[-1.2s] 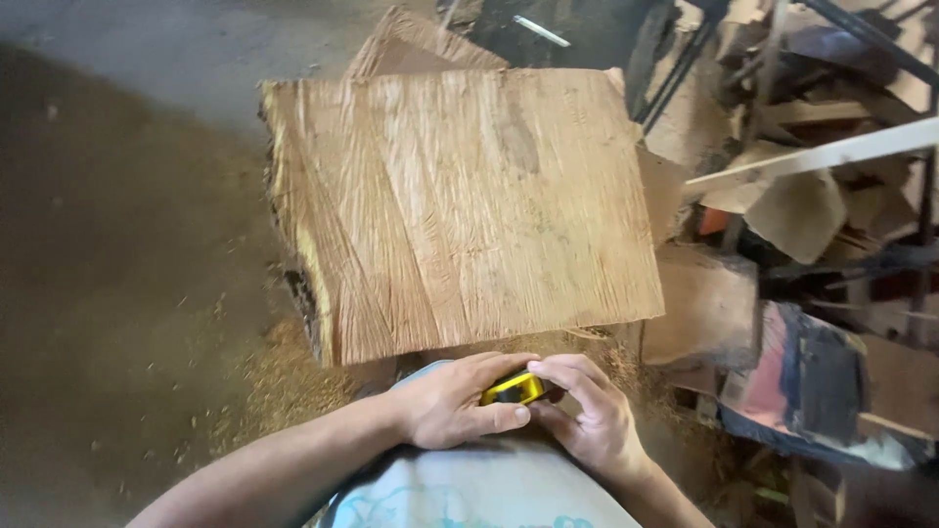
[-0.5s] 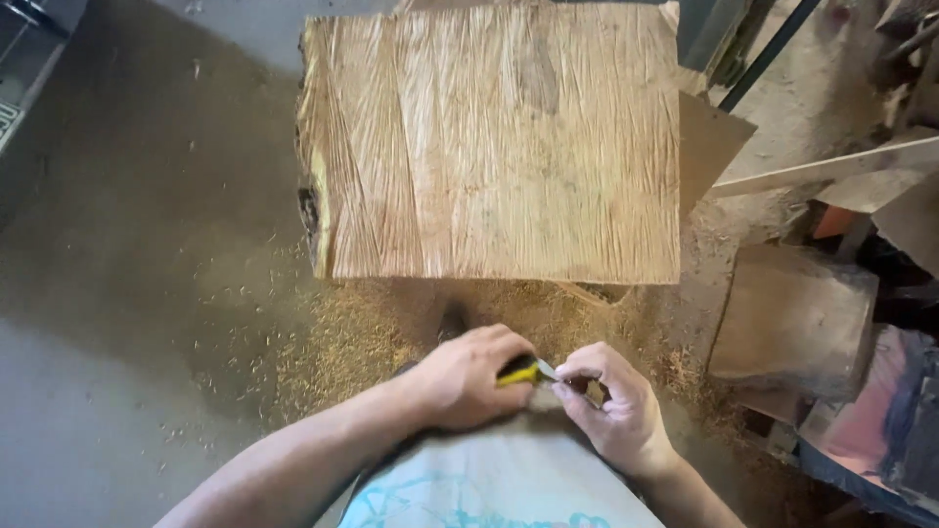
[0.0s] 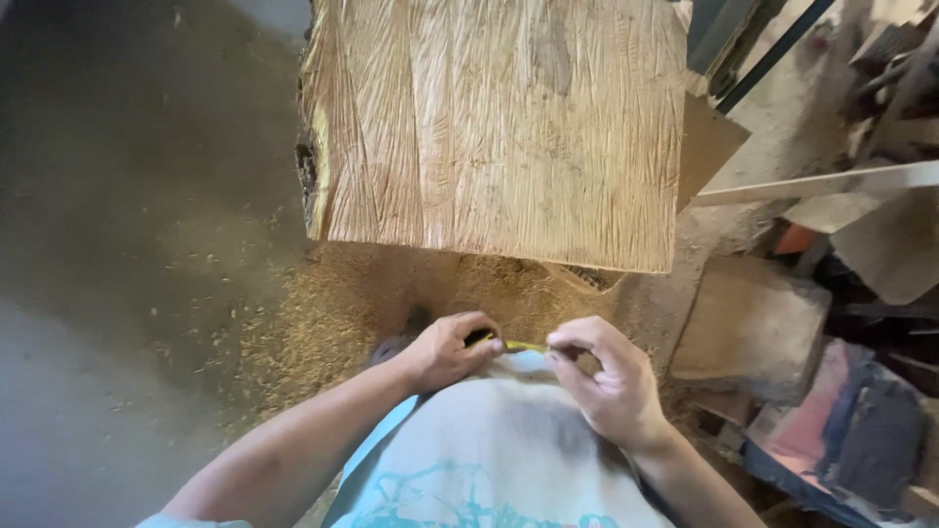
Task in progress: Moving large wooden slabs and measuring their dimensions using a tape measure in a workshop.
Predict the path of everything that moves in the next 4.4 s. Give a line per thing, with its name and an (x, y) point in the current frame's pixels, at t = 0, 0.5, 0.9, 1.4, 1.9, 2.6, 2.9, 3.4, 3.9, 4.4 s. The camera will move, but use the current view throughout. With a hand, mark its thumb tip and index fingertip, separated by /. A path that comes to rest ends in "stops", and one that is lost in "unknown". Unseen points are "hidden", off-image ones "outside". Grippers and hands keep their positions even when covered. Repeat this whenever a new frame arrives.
yellow and black tape measure: (481, 340) (418, 280) (404, 278) (400, 287) (377, 292) (374, 270) (372, 269) (370, 268) (367, 266) (290, 285)
left hand: (500, 345)/(497, 340) (420, 280)/(424, 271) (407, 275)/(416, 272) (404, 278)/(417, 284) (399, 280)/(410, 279) (386, 262)/(404, 260) (381, 262)/(399, 262) (383, 259)/(399, 263) (375, 261)/(392, 270) (299, 287)/(296, 288)
right hand: (550, 353)/(552, 342) (463, 344)/(457, 318) (473, 374)/(470, 353) (446, 357)/(438, 326) (408, 279)/(390, 256) (415, 266)/(393, 251) (420, 262)/(391, 251) (417, 261)/(386, 250) (417, 262)/(391, 242) (416, 262)/(395, 236)

